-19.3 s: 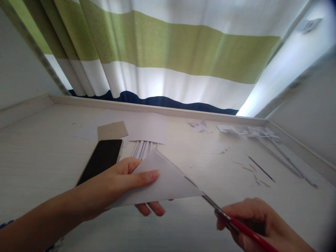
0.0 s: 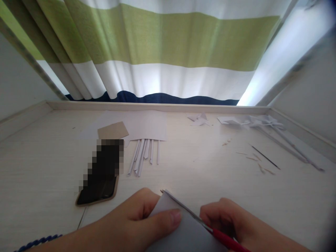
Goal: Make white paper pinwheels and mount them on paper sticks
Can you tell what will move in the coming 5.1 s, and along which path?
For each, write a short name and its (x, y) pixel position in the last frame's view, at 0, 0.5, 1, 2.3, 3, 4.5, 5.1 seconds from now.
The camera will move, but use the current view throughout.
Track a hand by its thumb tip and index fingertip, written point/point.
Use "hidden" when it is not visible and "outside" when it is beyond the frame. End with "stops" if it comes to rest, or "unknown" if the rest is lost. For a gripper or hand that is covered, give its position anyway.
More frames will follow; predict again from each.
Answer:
folded white paper: (181, 230) (182, 229) (177, 218) (153, 169) (163, 169) (191, 146) (196, 152)
red-handled scissors: (210, 230) (210, 228) (215, 173) (214, 170) stops
left hand: (181, 214)/(177, 229) (180, 213)/(176, 229) (174, 205)/(174, 228) (145, 149)/(169, 164) (152, 158)/(175, 166) (185, 146)/(192, 144) (180, 144)/(185, 145)
right hand: outside/(219, 245) outside/(222, 244) (203, 172)/(212, 182) (186, 204)/(177, 183) (193, 180)/(191, 160) (206, 140)/(204, 139) (217, 140)/(210, 145)

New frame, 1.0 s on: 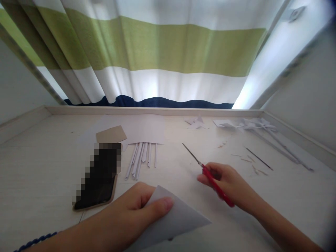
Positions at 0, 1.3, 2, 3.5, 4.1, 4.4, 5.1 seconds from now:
folded white paper: (172, 218) (150, 172) (159, 172) (186, 149) (190, 155) (192, 170) (198, 158)
left hand: (169, 206)/(170, 229) (142, 153)/(165, 167) (149, 161)/(171, 169) (180, 149)/(187, 147) (175, 148)/(180, 148) (180, 160)/(187, 152) (191, 168)/(190, 175)
right hand: (198, 175)/(208, 183) (183, 206)/(173, 186) (188, 182)/(186, 163) (200, 144)/(198, 142) (209, 143)/(204, 148) (201, 160)/(193, 150) (197, 163)/(195, 160)

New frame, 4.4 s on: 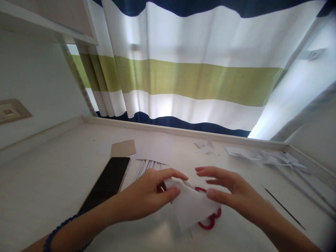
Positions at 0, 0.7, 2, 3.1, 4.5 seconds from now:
folded white paper: (191, 205) (198, 193) (198, 193) (202, 212) (208, 233)
left hand: (180, 191)/(189, 183) (190, 203)/(189, 210) (190, 206)/(191, 212) (192, 223)/(184, 225) outside
right hand: (202, 196)/(196, 182) (196, 199)/(195, 195) (195, 199)/(195, 197) (197, 192)/(207, 211) (196, 188)/(197, 200)

